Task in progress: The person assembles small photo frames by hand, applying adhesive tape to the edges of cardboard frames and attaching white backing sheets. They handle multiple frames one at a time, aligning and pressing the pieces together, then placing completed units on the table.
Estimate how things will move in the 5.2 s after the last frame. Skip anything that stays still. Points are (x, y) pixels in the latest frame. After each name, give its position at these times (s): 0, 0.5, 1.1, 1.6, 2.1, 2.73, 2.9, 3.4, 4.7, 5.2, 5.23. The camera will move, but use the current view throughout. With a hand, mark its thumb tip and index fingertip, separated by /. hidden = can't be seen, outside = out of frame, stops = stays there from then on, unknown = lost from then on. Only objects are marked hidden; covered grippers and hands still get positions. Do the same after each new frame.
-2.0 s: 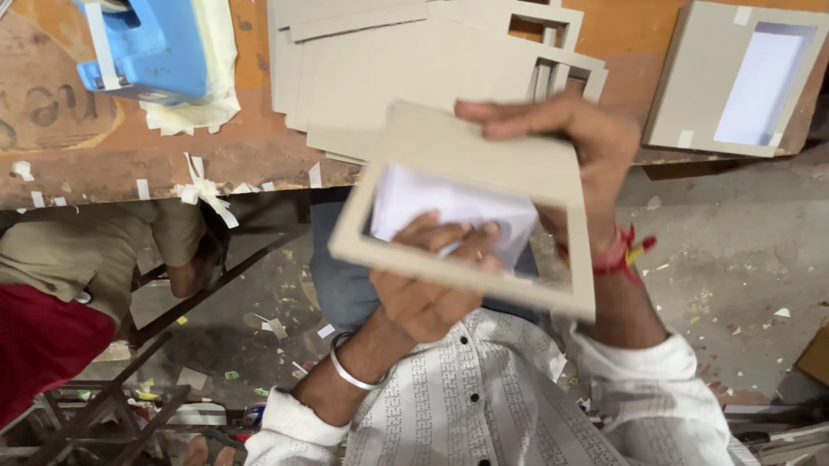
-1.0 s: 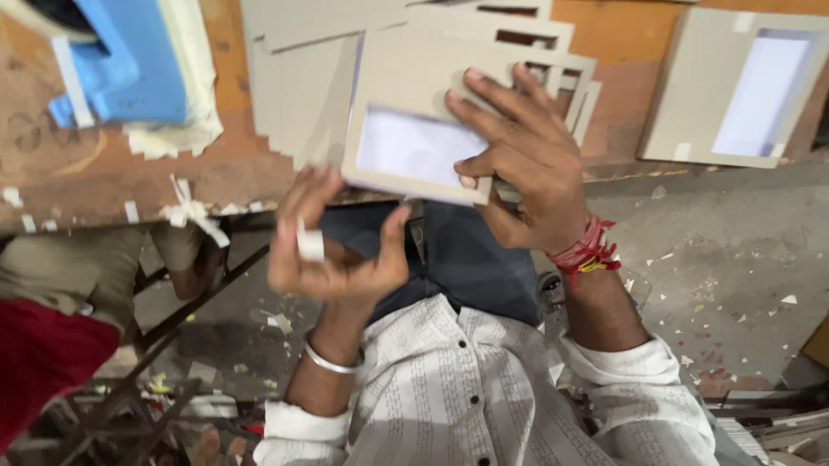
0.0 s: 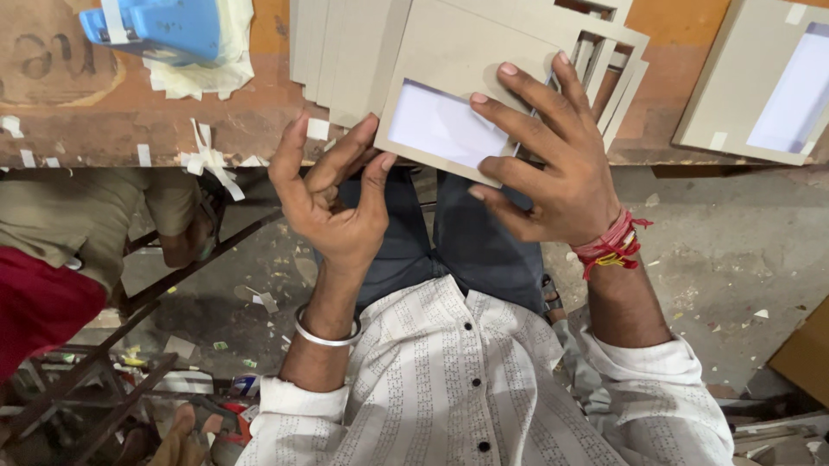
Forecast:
folded cardboard window frame with white backing: (469, 88) (468, 93) (466, 94) (465, 97) (455, 158) (489, 120) (472, 69) (462, 88) (467, 85) (473, 83) (475, 83)
short piece of white tape: (317, 129) (312, 129) (436, 167) (441, 163) (451, 234) (432, 167) (426, 146) (407, 78) (404, 78) (409, 79) (410, 81)
left hand: (384, 153)/(304, 116) (387, 152)/(303, 115) (435, 179)/(433, 186) (437, 172)/(438, 176) (415, 191)/(415, 193) (427, 133)/(417, 143) (383, 86)/(351, 35) (429, 153)/(428, 126) (124, 96)/(68, 79) (127, 65)/(141, 109) (135, 69)/(147, 107)
right hand: (478, 185)/(497, 172) (474, 185)/(504, 175) (474, 178)/(504, 176) (485, 175)/(511, 177) (486, 237)/(510, 244) (438, 232)/(462, 206) (463, 216)/(495, 171) (461, 173)/(459, 41) (473, 170)/(466, 106) stops

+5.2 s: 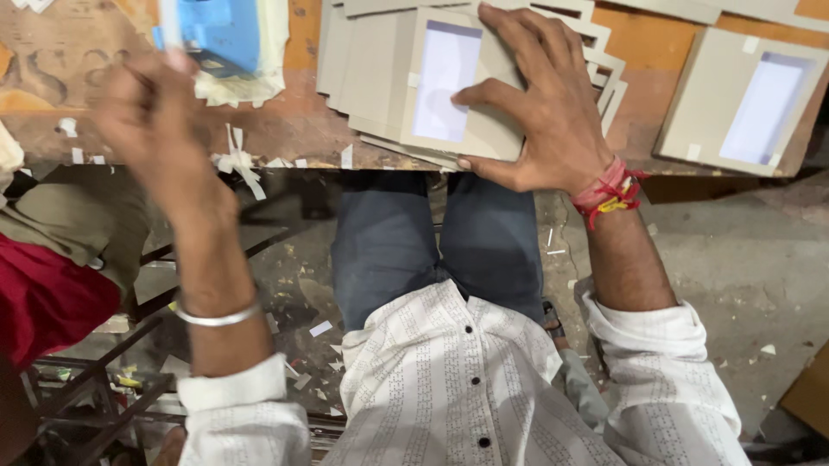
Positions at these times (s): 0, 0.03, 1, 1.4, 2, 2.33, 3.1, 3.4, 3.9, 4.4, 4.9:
folded cardboard window frame with white backing: (469, 84) (470, 84) (460, 92) (459, 95) (453, 92) (454, 96) (455, 123) (437, 199) (457, 91) (431, 69) (429, 81)
short piece of white tape: (413, 80) (415, 82) (407, 91) (406, 82) (397, 85) (396, 89) (397, 99) (372, 171) (432, 117) (489, 67) hidden
piece of white tape: (191, 51) (191, 51) (265, 147) (450, 155) (454, 156) (454, 160) (466, 195) (483, 243) hidden hidden hidden
strip of white tape: hidden hidden (205, 136) (404, 140) (403, 150) (398, 153) (325, 169) (272, 175) (298, 118) (284, 57) (285, 97)
left hand: (178, 61)/(184, 99) (184, 66)/(189, 99) (270, 148)/(199, 132) (451, 159)/(409, 129) (447, 161)/(406, 137) (447, 170)/(401, 139) (430, 204)/(313, 174) (365, 192)/(258, 175) (409, 135)/(288, 108) (418, 119)/(277, 81) (392, 143)/(275, 97)
right hand: (469, 161)/(465, 104) (469, 162)/(464, 104) (465, 165)/(461, 110) (449, 162)/(454, 108) (464, 169)/(447, 106) (476, 173)/(441, 106) (480, 228)/(457, 147) (508, 282)/(457, 209) (431, 223)/(489, 133) (454, 182)/(535, 76) (447, 159)/(443, 52)

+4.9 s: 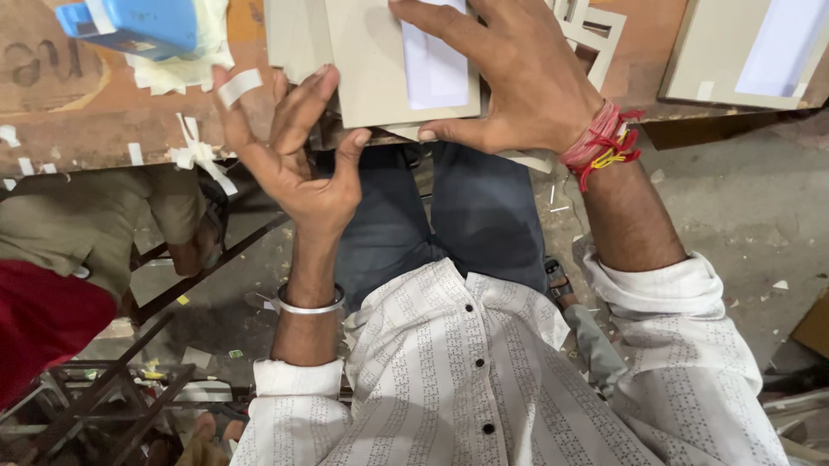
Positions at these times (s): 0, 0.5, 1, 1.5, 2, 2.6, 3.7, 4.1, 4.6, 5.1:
folded cardboard window frame with white backing: (402, 52) (408, 54) (412, 64) (404, 80) (405, 157) (452, 128) (707, 62) (734, 65) (769, 14) (769, 14)
foldable cardboard window frame with white backing: (304, 36) (304, 36) (304, 36) (304, 36) (304, 36) (304, 36) (304, 36) (304, 36) (304, 36) (445, 93)
piece of white tape: hidden hidden (385, 6) (383, 18) (379, 79) (460, 67) hidden hidden hidden hidden
strip of white tape: (240, 87) (249, 94) (280, 126) (390, 155) (396, 235) hidden (664, 61) (695, 71) (709, 73) (724, 75)
left hand: (370, 126)/(227, 88) (363, 122)/(237, 95) (362, 151)/(267, 120) (390, 163)/(400, 175) (371, 180)/(368, 169) (413, 184)/(409, 166) (439, 176)/(450, 176) (444, 185)/(449, 180) (445, 191)/(447, 186) (402, 186)/(404, 161)
right hand: (431, 140)/(412, 17) (435, 142)/(414, 59) (443, 144)/(413, 81) (448, 153)/(413, 96) (445, 236)/(415, 170) (451, 207)/(451, 149) (696, 86)/(731, 68) (725, 99)/(764, 75) (589, 120)/(614, 83) (470, 223)/(492, 213)

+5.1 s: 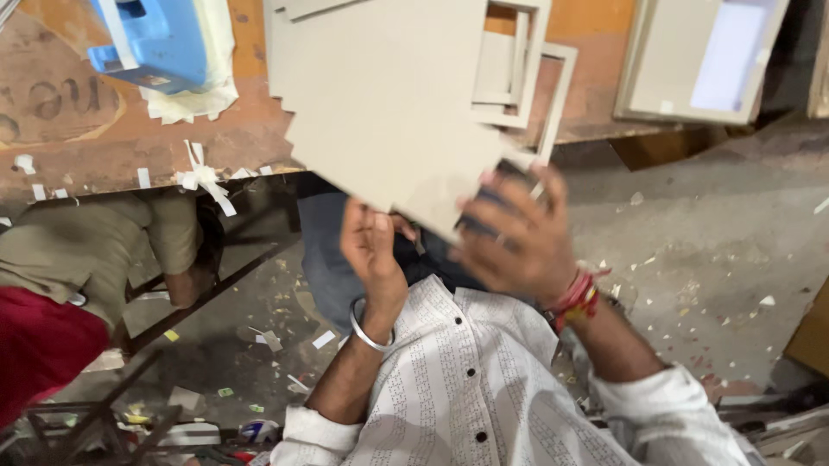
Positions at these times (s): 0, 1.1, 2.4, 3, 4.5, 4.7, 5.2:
foldable cardboard window frame with white backing: (408, 136) (461, 257) (394, 79) (430, 67) (431, 61) (435, 67) (427, 70)
left hand: (384, 216)/(386, 193) (395, 272)/(400, 266) (369, 157)/(359, 151) (426, 147)/(420, 140) (63, 54)/(15, 58) (102, 42)/outside (297, 175)/(204, 150)
right hand: (451, 248)/(470, 238) (539, 269)/(533, 256) (418, 76)/(396, 11) (412, 154)/(435, 68) (410, 152)/(427, 85) (413, 159)/(433, 94) (409, 156)/(419, 91)

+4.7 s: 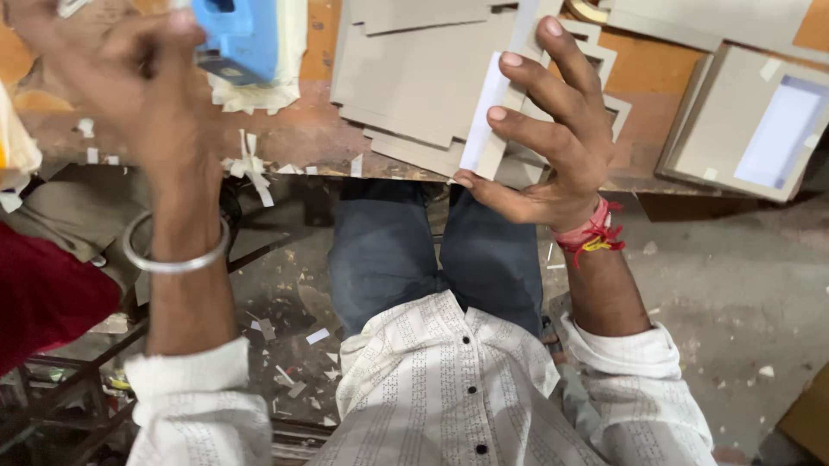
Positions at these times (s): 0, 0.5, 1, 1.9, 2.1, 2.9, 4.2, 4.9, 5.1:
foldable cardboard window frame with white backing: (505, 93) (497, 95) (499, 96) (498, 87) (505, 79) (534, 86) (533, 83) (525, 87) (532, 84)
piece of white tape: hidden (361, 168) (477, 159) hidden hidden hidden hidden hidden hidden
strip of white tape: hidden (251, 124) (385, 112) (374, 113) (422, 74) (378, 121) (437, 181) (483, 171) (492, 164)
left hand: (186, 15)/outside (354, 172)/(271, 133) (468, 166)/(408, 128) (446, 155)/(398, 107) (476, 148)/(430, 84) (439, 158)/(388, 114) (496, 186)/(461, 136) (486, 180)/(485, 199) (488, 171)/(476, 205)
right hand: (460, 174)/(497, 117) (457, 171)/(485, 113) (453, 162)/(482, 110) (457, 158)/(492, 94) (459, 145)/(495, 91) (508, 166)/(510, 161) (483, 170)/(511, 141) (482, 169)/(509, 144) (496, 188)/(513, 148)

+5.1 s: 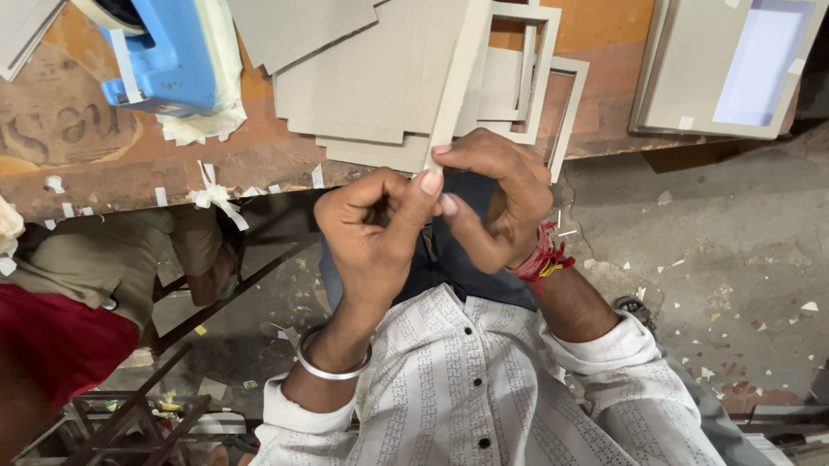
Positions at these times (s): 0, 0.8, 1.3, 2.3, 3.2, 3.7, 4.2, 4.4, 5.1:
foldable cardboard window frame with white backing: (457, 80) (466, 83) (454, 71) (429, 75) (517, 200) (513, 209) (500, 197) (484, 159) (460, 90)
strip of white tape: (434, 168) hidden hidden (374, 140) hidden hidden hidden hidden hidden
left hand: (428, 178)/(428, 212) (398, 158)/(393, 177) (428, 148)/(399, 170) (387, 156)/(362, 171) (426, 227)/(414, 210) (466, 265)/(425, 172) (457, 256)/(411, 164) (432, 199)/(408, 142) (410, 156)/(389, 145)
right hand: (444, 192)/(449, 150) (411, 177)/(458, 138) (419, 167)/(446, 128) (404, 164)/(390, 114) (534, 140)/(544, 129) (486, 159)/(490, 143) (485, 165)/(492, 122) (484, 164)/(505, 125) (450, 168)/(442, 127)

